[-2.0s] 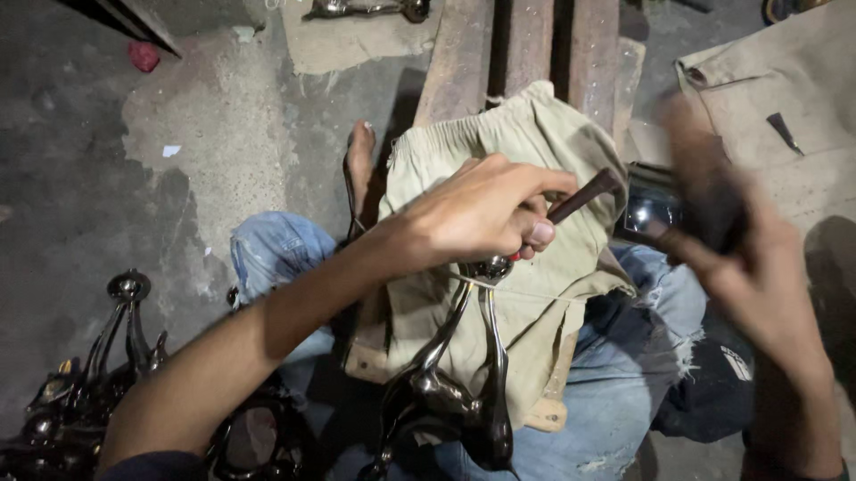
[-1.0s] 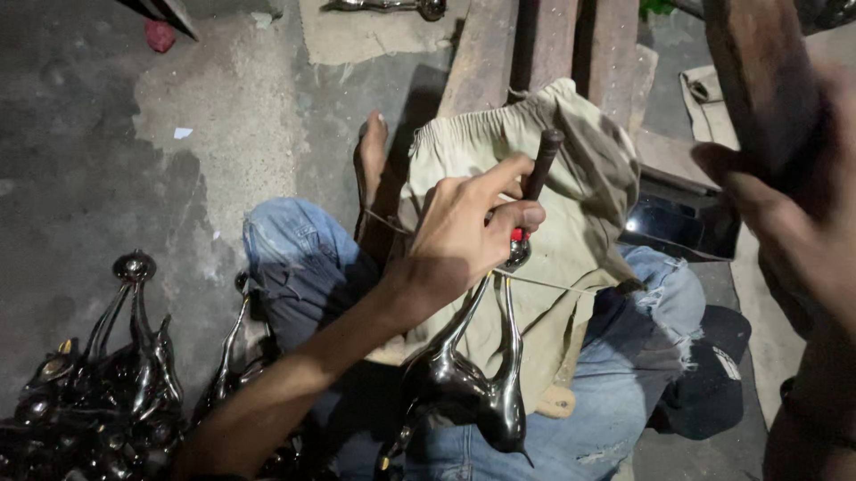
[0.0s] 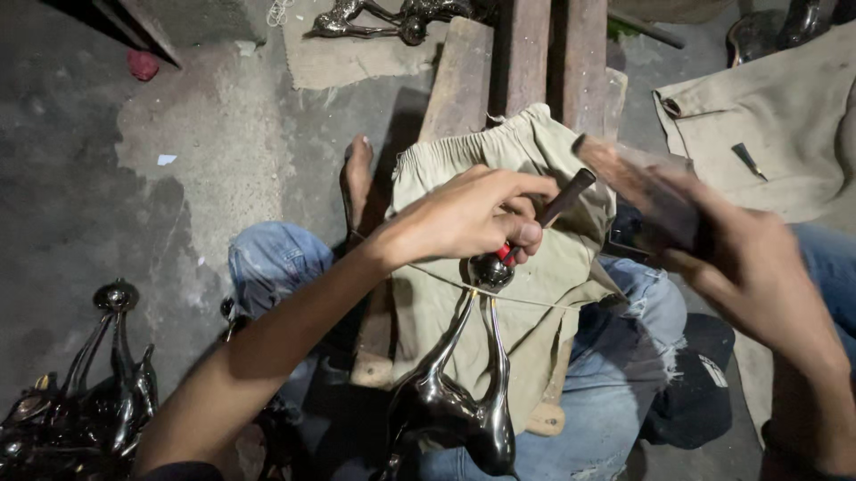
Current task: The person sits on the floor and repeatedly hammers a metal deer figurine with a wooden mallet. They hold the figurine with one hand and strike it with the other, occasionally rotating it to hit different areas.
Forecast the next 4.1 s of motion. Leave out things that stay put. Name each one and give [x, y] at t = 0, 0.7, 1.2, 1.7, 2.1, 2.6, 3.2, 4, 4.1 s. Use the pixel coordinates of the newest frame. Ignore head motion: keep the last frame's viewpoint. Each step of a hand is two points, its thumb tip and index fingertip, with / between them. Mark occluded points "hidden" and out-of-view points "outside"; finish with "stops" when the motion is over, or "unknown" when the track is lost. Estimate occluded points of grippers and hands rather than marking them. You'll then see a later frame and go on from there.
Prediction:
wooden block mallet: [649, 196] [639, 171] [628, 124] [648, 99] [632, 150] [684, 73] [686, 80] [583, 80] [570, 77]
dark metal chisel: [555, 210] [520, 208] [500, 195] [526, 197] [534, 200] [517, 198] [501, 205] [479, 200] [482, 196]
left hand: [534, 235]/[562, 197] [502, 229]/[516, 204] [496, 219]/[501, 188] [523, 222]/[534, 192] [531, 225]/[545, 210] [516, 219]/[526, 204] [493, 228]/[496, 204] [493, 214]/[488, 209] [495, 217]/[490, 209]
right hand: [668, 260]/[658, 182] [689, 235]/[675, 144] [660, 186]/[662, 121] [644, 177]/[661, 84] [638, 207]/[632, 122] [649, 150]/[685, 70] [631, 161]/[658, 80] [611, 149]/[603, 55] [590, 139]/[584, 63]

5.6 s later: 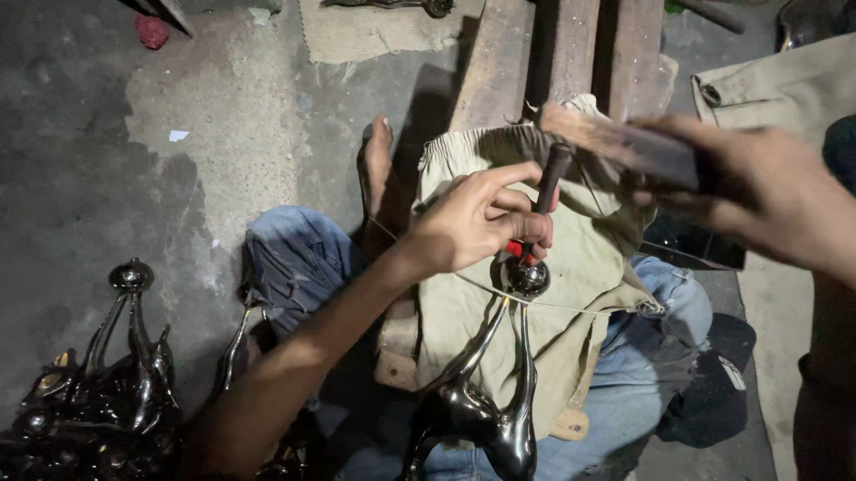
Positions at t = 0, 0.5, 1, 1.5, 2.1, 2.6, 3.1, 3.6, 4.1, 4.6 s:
wooden block mallet: [631, 148] [622, 113] [624, 60] [604, 113] [556, 472] [525, 427] [680, 438] [712, 343] [715, 294] [718, 326]
dark metal chisel: [546, 198] [535, 200] [509, 206] [507, 214] [365, 396] outside [465, 309] [622, 260] [635, 269] [635, 266]
shiny metal deer figurine: [479, 408] [479, 408] [479, 408] [479, 408] [477, 403] [508, 436] [508, 426] stops
left hand: [552, 224]/[557, 202] [542, 222]/[538, 214] [517, 225]/[516, 220] [514, 235]/[508, 213] [403, 421]/[394, 365] outside [518, 348]/[525, 338] [590, 270]/[627, 233] [580, 272]/[654, 239] [612, 275]/[663, 252]
right hand: [649, 206]/[637, 132] [667, 166]/[638, 108] [644, 144]/[643, 26] [668, 161]/[604, 73] [576, 464]/[561, 437] [470, 443]/[498, 424] [595, 429]/[634, 408] [641, 339]/[665, 330] [687, 318]/[731, 285] [668, 338]/[716, 316]

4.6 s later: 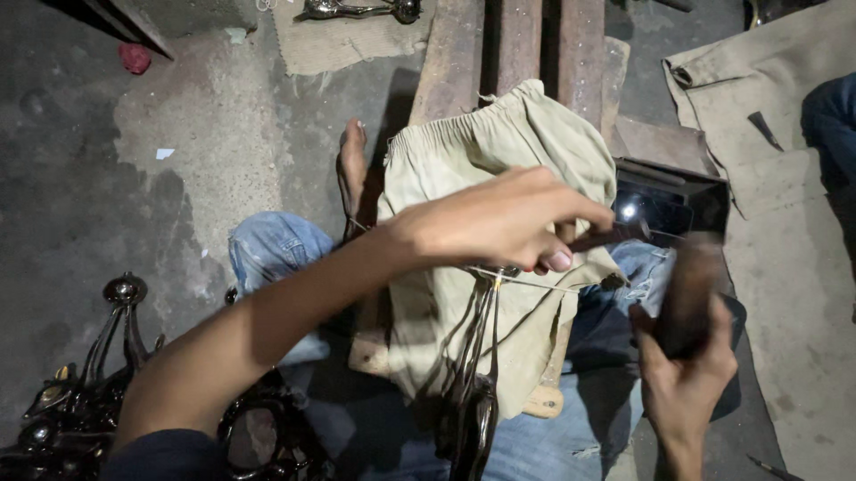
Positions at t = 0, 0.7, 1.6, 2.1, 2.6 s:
wooden block mallet: [687, 297] [698, 241] [718, 166] [695, 224] [600, 295]
dark metal chisel: [593, 240] [590, 239] [544, 224] [565, 219] [577, 219]
left hand: [570, 251]/[619, 226] [564, 248]/[605, 214] [519, 241]/[538, 203] [509, 230]/[564, 200] [558, 238]/[585, 207]
right hand: [641, 313]/[685, 287] [654, 274]/[704, 221] [703, 238]/[683, 152] [698, 268]/[731, 181] [646, 345]/[654, 275]

